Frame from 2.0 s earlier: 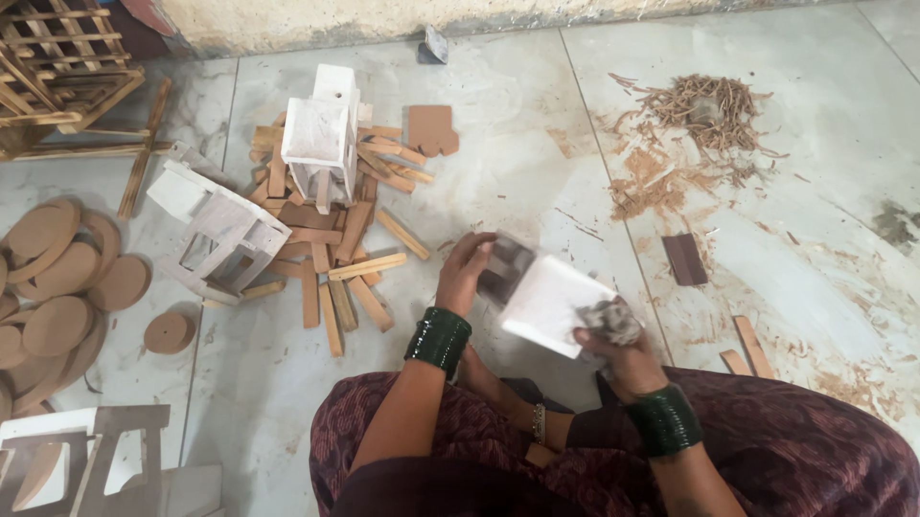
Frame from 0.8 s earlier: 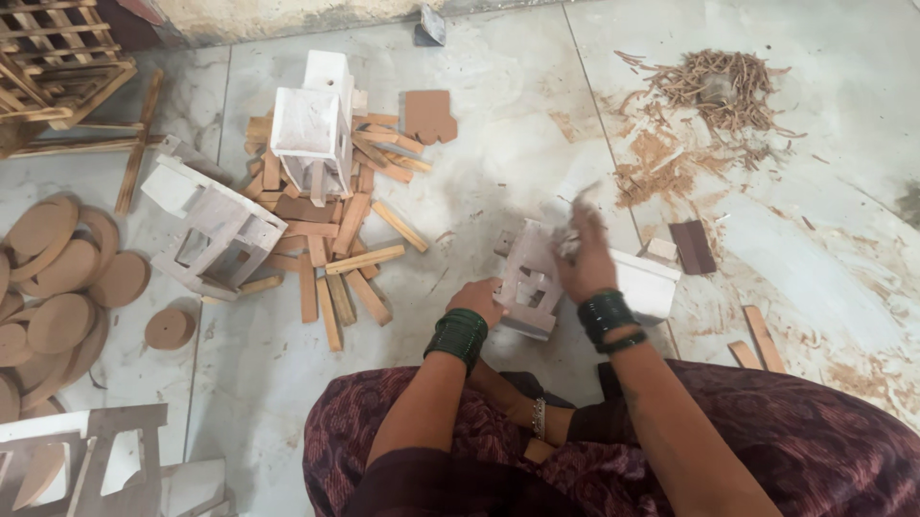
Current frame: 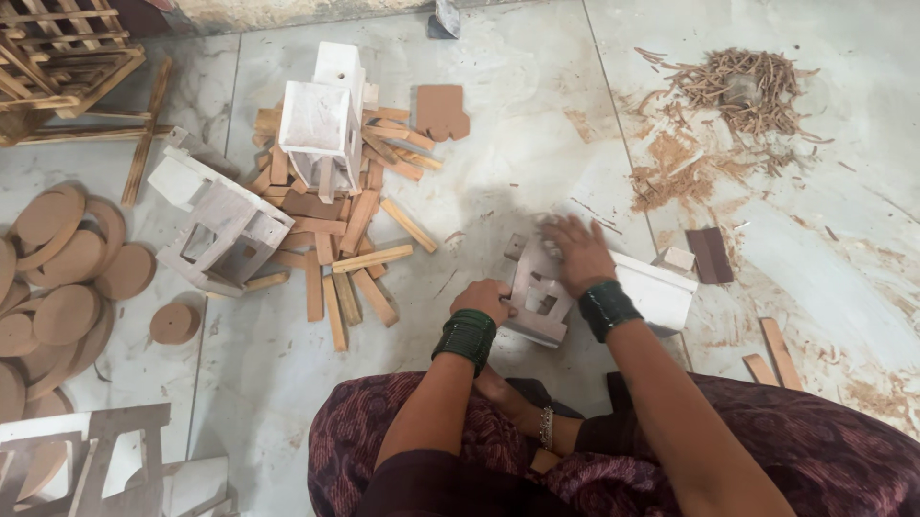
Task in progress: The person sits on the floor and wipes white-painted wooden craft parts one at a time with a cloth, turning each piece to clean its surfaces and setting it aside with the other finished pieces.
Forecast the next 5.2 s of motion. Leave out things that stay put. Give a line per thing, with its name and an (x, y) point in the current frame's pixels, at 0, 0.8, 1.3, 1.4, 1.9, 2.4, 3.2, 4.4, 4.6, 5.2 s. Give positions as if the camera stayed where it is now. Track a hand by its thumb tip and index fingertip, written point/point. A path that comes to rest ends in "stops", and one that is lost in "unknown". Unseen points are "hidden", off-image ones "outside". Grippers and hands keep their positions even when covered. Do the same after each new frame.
crumpled grey cloth: (553, 238) (556, 313) (553, 253) (536, 263) (517, 316) (630, 260) (697, 258) (627, 281) (616, 285) (699, 309)
left hand: (513, 311)/(507, 303) (513, 310)/(506, 301) (510, 323)/(510, 295) (506, 324)/(497, 302) (499, 320)/(483, 295) (509, 322)/(509, 252) (516, 331)/(527, 270) stops
right hand: (563, 252)/(542, 225) (566, 331)/(551, 317) (567, 260)/(557, 237) (547, 268)/(533, 249) (540, 337)/(525, 333) (651, 284)/(633, 259) (713, 274)/(695, 250) (603, 284)/(592, 271) (619, 291)/(615, 285) (680, 307)/(690, 264)

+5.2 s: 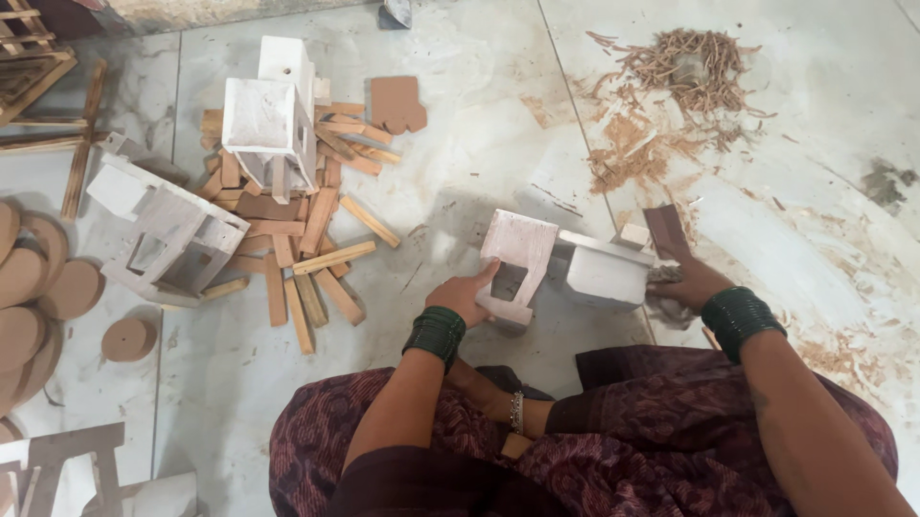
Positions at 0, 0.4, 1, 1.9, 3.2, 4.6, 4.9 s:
white wooden toy tractor body: (555, 266) (553, 264) (527, 238) (568, 243) (574, 242) (551, 254) (559, 254)
crumpled grey cloth: (666, 287) (654, 299) (609, 296) (655, 291) (675, 196) (609, 314) (761, 296)
left hand: (490, 321)/(497, 259) (494, 291)/(485, 245) (457, 256)/(454, 227) (528, 284)/(556, 266) (532, 284)/(562, 263) (514, 285)/(492, 220) (524, 289)/(504, 222)
right hand: (647, 287)/(654, 243) (627, 300)/(638, 251) (595, 300)/(605, 274) (644, 293)/(639, 297) (652, 192)/(655, 174) (608, 310)/(594, 277) (733, 284)/(765, 273)

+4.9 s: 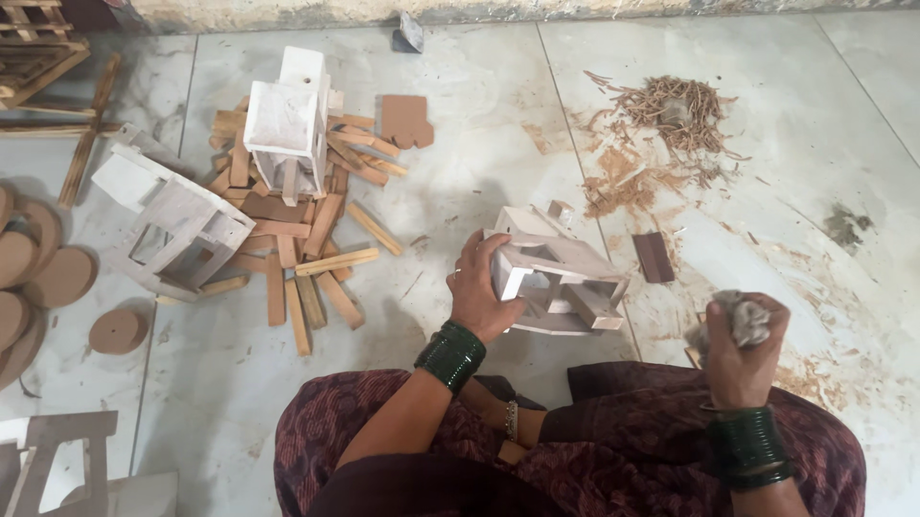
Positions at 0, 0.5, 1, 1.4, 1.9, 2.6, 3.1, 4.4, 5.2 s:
white wooden toy tractor body: (555, 270) (547, 269) (549, 267) (551, 264) (540, 257) (537, 254) (532, 249) (528, 252) (535, 265)
crumpled grey cloth: (740, 319) (618, 295) (598, 278) (595, 285) (587, 294) (656, 308) (588, 302) (585, 380) (550, 372)
left hand: (520, 301)/(504, 236) (513, 296)/(495, 233) (519, 291)/(499, 233) (529, 300)/(511, 237) (533, 304)/(519, 240) (534, 300)/(513, 238) (518, 287)/(488, 231) (524, 294)/(502, 233) (519, 320)/(558, 264)
right hand: (715, 307)/(744, 298) (636, 300)/(628, 275) (617, 277)/(618, 209) (607, 280)/(611, 224) (604, 284)/(607, 240) (680, 320)/(670, 305) (598, 308)/(616, 286) (591, 377)/(570, 354) (555, 376)/(544, 351)

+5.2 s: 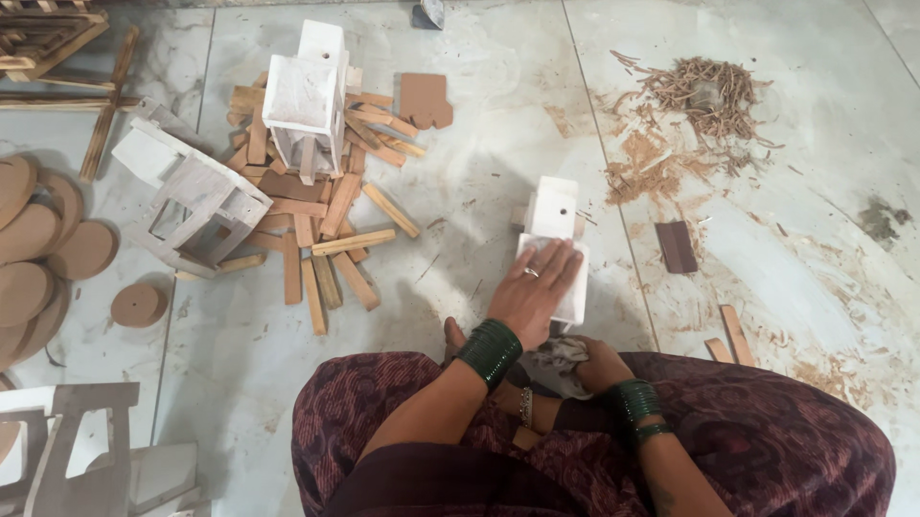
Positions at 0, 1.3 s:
crumpled grey cloth: (562, 359) (536, 320)
left hand: (533, 306)/(575, 251) (501, 279)/(525, 232)
right hand: (567, 364)/(557, 338) (534, 332)/(537, 255)

